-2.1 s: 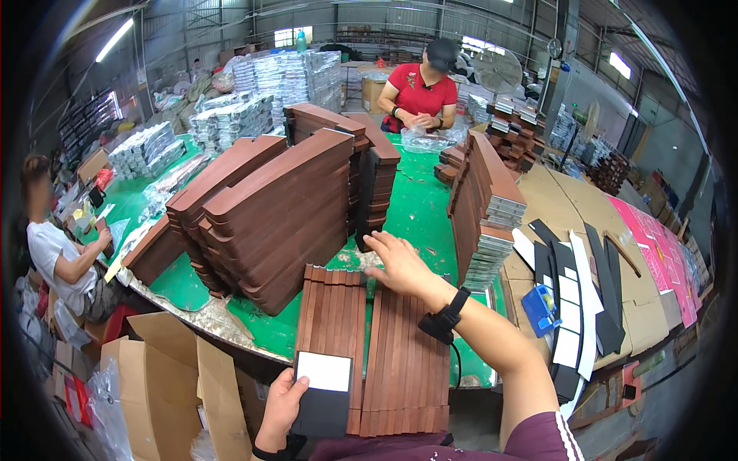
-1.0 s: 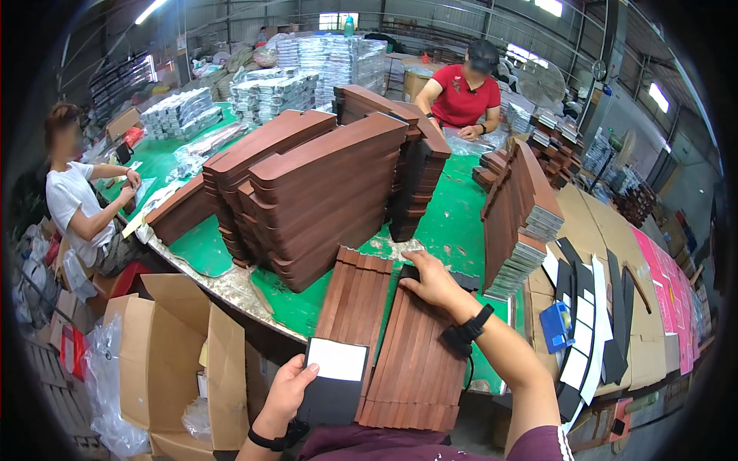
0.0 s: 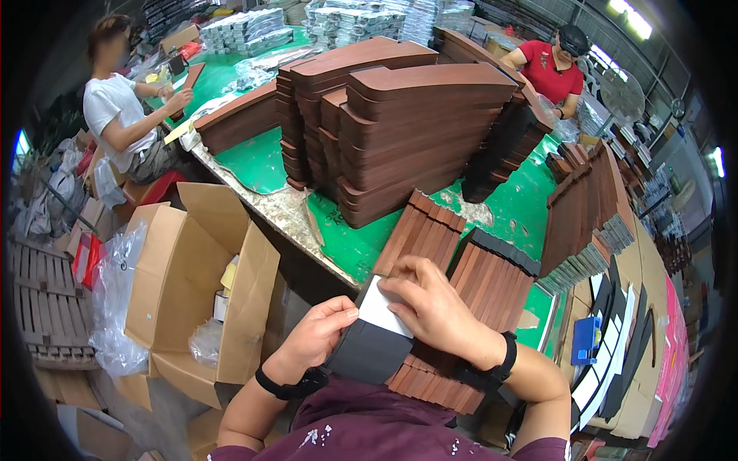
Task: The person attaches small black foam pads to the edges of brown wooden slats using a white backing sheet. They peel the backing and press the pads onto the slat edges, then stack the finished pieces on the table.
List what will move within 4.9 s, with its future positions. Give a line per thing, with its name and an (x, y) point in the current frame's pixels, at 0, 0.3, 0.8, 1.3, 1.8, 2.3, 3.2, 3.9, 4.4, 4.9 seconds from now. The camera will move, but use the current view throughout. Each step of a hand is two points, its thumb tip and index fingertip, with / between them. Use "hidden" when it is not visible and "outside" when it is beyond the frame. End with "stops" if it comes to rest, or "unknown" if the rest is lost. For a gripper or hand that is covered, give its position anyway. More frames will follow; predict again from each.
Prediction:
white backing sheet with black foam pads: (375, 334) (370, 338) (375, 334) (377, 330) (388, 355) (389, 355) (390, 356) (389, 356) (389, 357) (372, 330)
small black foam pad: hidden hidden hidden hidden (478, 224) (471, 228) (463, 227) (465, 227) (464, 233) hidden
brown wooden slat: hidden hidden hidden hidden (432, 284) (432, 284) (432, 284) (436, 285) (437, 287) (430, 304)
left hand: (352, 309)/(356, 316) (355, 304)/(366, 307) (356, 303)/(364, 306) (360, 302)/(366, 308) (376, 335)/(368, 333) (375, 339)/(367, 337) (375, 340)/(367, 337) (375, 339)/(368, 336) (375, 337)/(366, 336) (343, 310)/(341, 318)
right hand: (394, 311)/(389, 288) (371, 337)/(368, 310) (376, 341)/(370, 312) (382, 325)/(380, 307) (474, 228)/(480, 216) (460, 237)/(465, 219) (460, 236)/(465, 219) (460, 238)/(469, 210) (464, 243)/(466, 222) (446, 254)/(450, 218)

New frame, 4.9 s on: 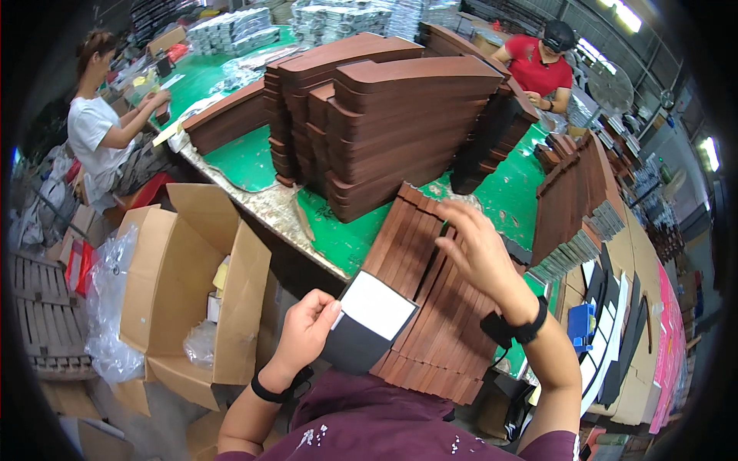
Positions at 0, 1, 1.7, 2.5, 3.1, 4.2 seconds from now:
white backing sheet with black foam pads: (367, 323) (382, 355) (389, 352) (389, 351) (366, 321) (385, 344)
left hand: (337, 304)/(335, 312) (377, 330)/(369, 323) (378, 332)/(369, 328) (377, 330)/(369, 326) (339, 302)/(340, 308) (368, 320)/(360, 320)
right hand: (438, 244)/(441, 208) (430, 247)/(442, 227) (445, 226)/(448, 206) (444, 227)/(446, 205) (446, 255)/(439, 227) (414, 261)/(421, 239)

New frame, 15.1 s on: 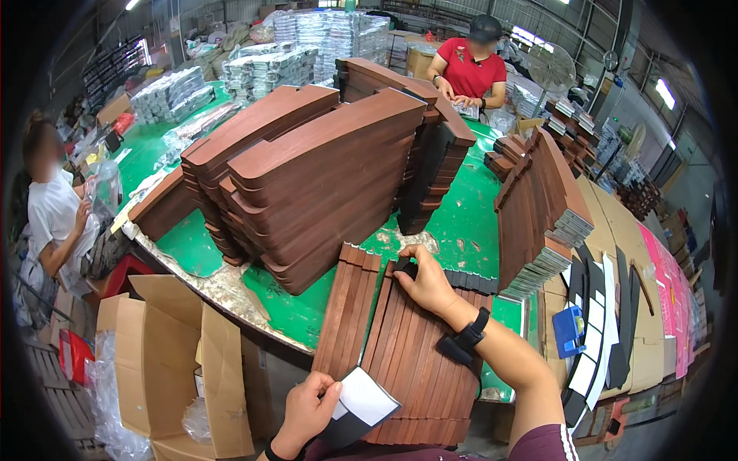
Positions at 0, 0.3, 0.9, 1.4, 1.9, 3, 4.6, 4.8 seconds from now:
white backing sheet with black foam pads: (356, 409) (358, 409) (358, 408) (358, 409) (358, 409) (354, 407) (298, 383) (296, 382)
left hand: (339, 386)/(331, 389) (339, 386)/(331, 388) (340, 386)/(332, 388) (339, 387)/(331, 389) (340, 385)/(332, 387) (339, 380)/(330, 383) (285, 375)/(289, 373) (281, 374)/(286, 373)
right hand: (396, 274)/(404, 254) (395, 274)/(399, 254) (391, 277)/(395, 258) (392, 278)/(395, 260) (390, 281)/(392, 249) (386, 295)/(389, 254) (319, 402)/(311, 388) (319, 402)/(314, 388)

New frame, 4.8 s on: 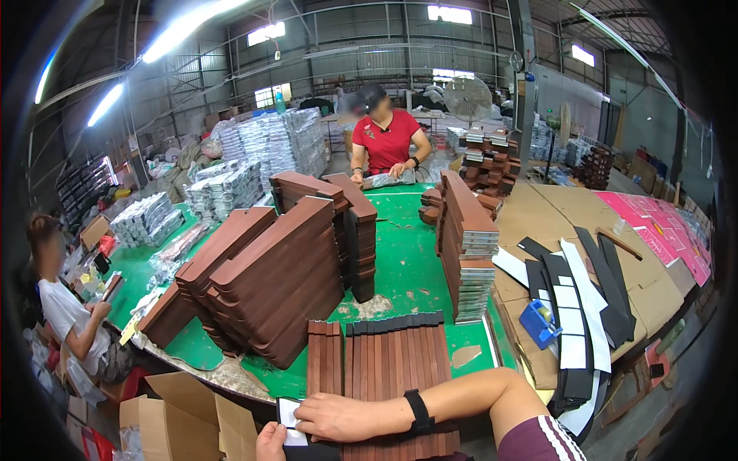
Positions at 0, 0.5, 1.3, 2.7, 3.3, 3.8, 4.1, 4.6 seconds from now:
white backing sheet with black foam pads: (295, 429) (297, 432) (355, 446) (364, 448) stops
small black foam pad: hidden hidden (345, 309) (347, 329) stops
left hand: (283, 426)/(288, 426) (287, 427)/(291, 427) (337, 436)/(331, 435) (349, 442)/(343, 440) stops
right hand: (316, 440)/(308, 428) (313, 442)/(310, 436) (344, 320)/(339, 299) (346, 338)/(342, 321) stops

